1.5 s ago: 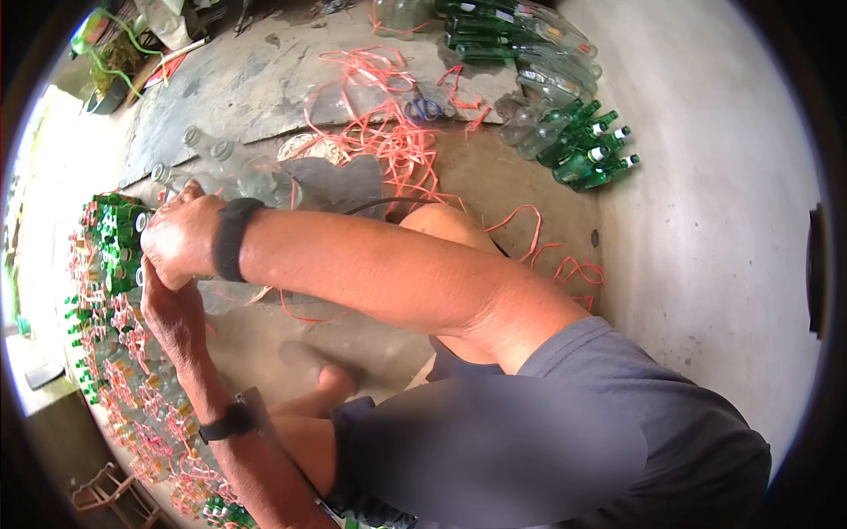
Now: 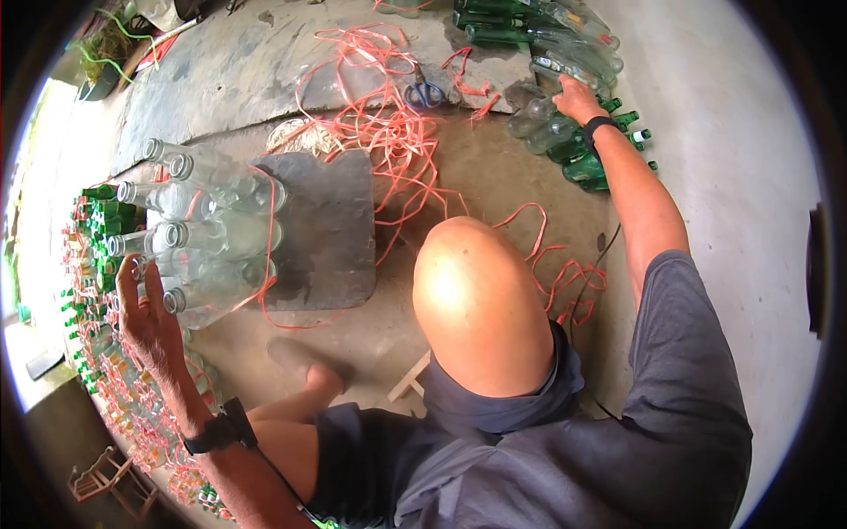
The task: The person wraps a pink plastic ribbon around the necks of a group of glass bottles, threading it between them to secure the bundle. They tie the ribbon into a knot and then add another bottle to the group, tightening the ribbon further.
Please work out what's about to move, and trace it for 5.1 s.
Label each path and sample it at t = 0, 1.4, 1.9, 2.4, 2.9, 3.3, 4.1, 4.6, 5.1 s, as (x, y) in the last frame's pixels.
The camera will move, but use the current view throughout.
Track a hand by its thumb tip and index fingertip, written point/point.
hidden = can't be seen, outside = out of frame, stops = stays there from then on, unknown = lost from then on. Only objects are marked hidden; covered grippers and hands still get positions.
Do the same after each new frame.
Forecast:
clear glass bottle: (532, 116) (514, 170) (518, 160) (503, 109) (197, 49) (52, 322) (97, 289) (96, 304) (143, 260)
right hand: (554, 97)/(558, 82) (519, 156)/(531, 149) (525, 142)/(543, 147) (580, 71)/(576, 79) unknown

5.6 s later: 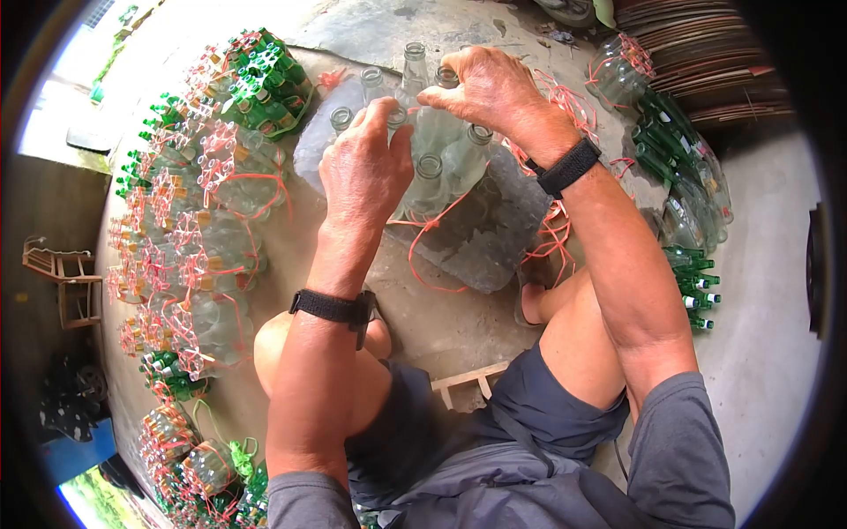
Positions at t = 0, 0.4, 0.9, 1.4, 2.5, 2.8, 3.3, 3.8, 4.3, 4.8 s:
pink plastic ribbon: (556, 225) (556, 225) (556, 225) (556, 225) (556, 225) (556, 225) (556, 225) (556, 225) (556, 225) (436, 233)
left hand: (406, 131)/(394, 110) (407, 128)/(395, 106) (408, 127)/(395, 105) (407, 124)/(395, 104) (405, 128)/(391, 104) (397, 126)/(387, 105) (359, 125)/(360, 108) (342, 124)/(334, 107) (338, 140)/(336, 133) (385, 192)/(380, 169)
right hand: (423, 98)/(454, 77) (419, 101)/(450, 79) (416, 99)/(449, 84) (416, 77)/(432, 75) (420, 80)/(429, 79) (466, 45)/(472, 48) (453, 242)/(464, 236) (400, 262)/(410, 265) (423, 254)/(432, 264) (446, 226)/(460, 234)

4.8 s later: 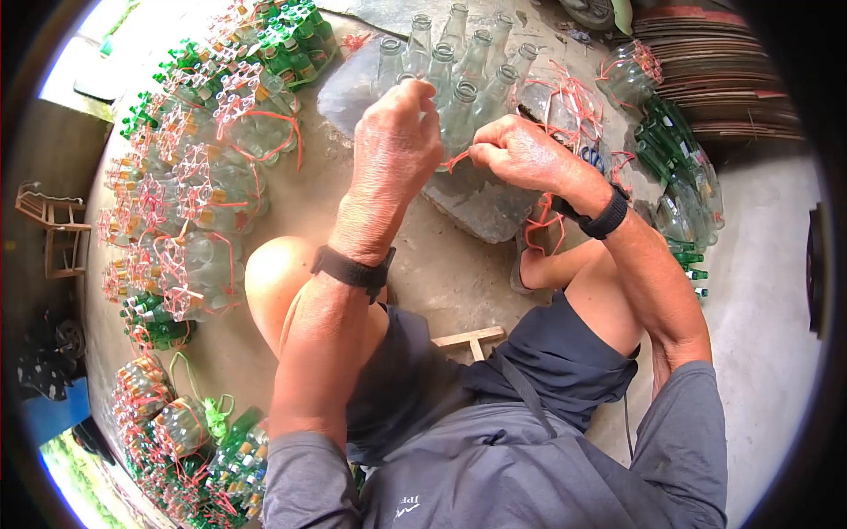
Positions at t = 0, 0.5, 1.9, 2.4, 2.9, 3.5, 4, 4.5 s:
pink plastic ribbon: (466, 157) (478, 135) (460, 83) (479, 89) (481, 101) (479, 115) (474, 121) (476, 124)
left hand: (428, 109)/(426, 89) (468, 136)/(448, 89) (469, 119)/(454, 90) (469, 118)/(453, 91) (466, 118)/(453, 91) (466, 117)/(451, 94) (464, 127)/(450, 97) (479, 140)/(482, 123)
right hand: (476, 152)/(486, 163) (485, 123)/(500, 125) (470, 70)/(479, 66) (485, 81)/(501, 83) (487, 100)/(498, 104) (489, 127)/(502, 129) (486, 137)/(498, 137) (497, 146)/(507, 144)

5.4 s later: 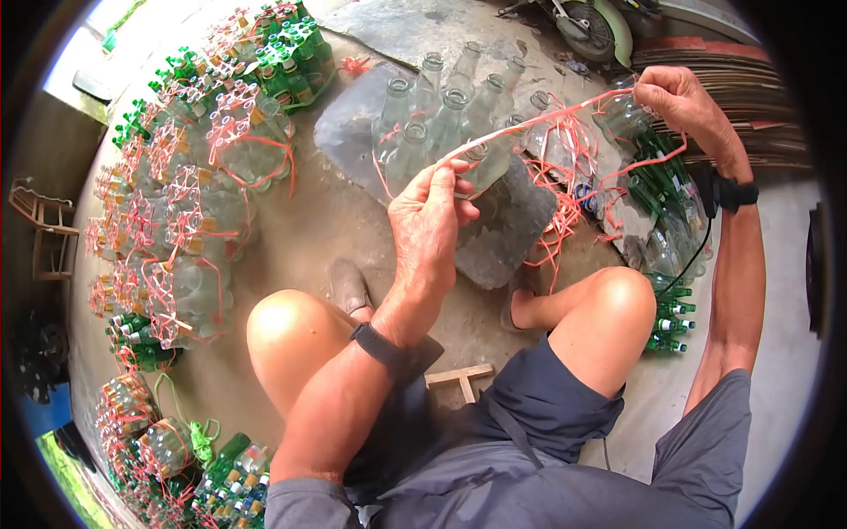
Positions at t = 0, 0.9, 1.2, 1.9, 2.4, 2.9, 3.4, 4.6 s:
pink plastic ribbon: (536, 122) (385, 88) (387, 102) (394, 108) (394, 124) (416, 161) (425, 159) (435, 154)
left hand: (449, 167)/(467, 163) (420, 159)/(451, 162) (419, 156)/(451, 162) (428, 151)/(449, 155) (434, 151)/(454, 152) (473, 173)/(457, 153) stops
right hand: (636, 92)/(647, 109) (423, 24)/(432, 26) (439, 30)/(447, 34) (477, 55)/(487, 65) (513, 62)/(508, 73) (542, 96)/(524, 78) (537, 120)/(531, 91) (537, 118)/(549, 123)

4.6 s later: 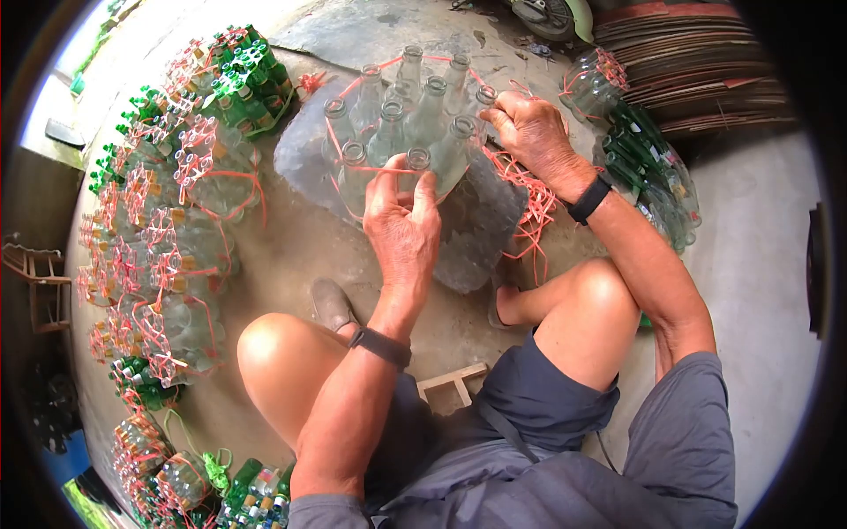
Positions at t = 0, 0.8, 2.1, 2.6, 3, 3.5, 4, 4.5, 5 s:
pink plastic ribbon: (384, 169) (380, 167) (380, 167) (359, 166) (363, 166) (373, 163) (378, 162) stops
right hand: (487, 113)/(500, 116) (483, 170)/(482, 166) (435, 215)/(436, 205) (412, 198)/(413, 188) (395, 160)/(406, 155) (397, 154)/(403, 147) (408, 145)/(416, 133) (434, 139)/(439, 137) (453, 165)/(446, 156)

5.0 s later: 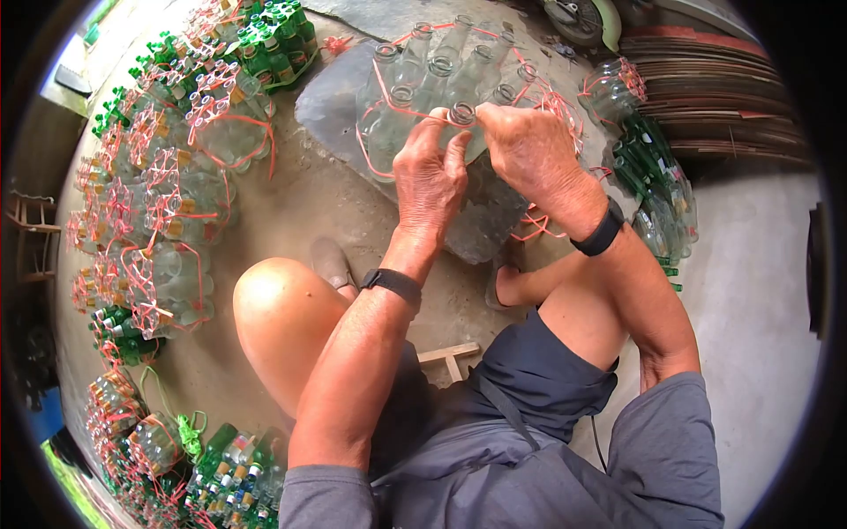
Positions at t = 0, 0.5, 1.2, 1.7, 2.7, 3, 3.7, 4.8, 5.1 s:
pink plastic ribbon: (423, 115) (454, 124) (466, 127) (467, 131) (445, 132) (440, 129) (444, 128) (423, 120) (420, 117)
left hand: (462, 140)/(445, 113) (455, 140)/(442, 114) (453, 139)/(446, 118) (470, 149)/(471, 153) (443, 135)/(440, 136) (431, 134)/(426, 130) (421, 131)/(423, 129) (416, 121)/(397, 130) (417, 119)/(396, 133)
right hand: (492, 128)/(486, 119) (477, 158)/(483, 151) (471, 185)/(480, 177) (458, 206)/(464, 195) (442, 366)/(427, 354) (427, 364)/(427, 355) (421, 414)/(412, 411) (444, 107)/(430, 109) (446, 110)/(429, 119)

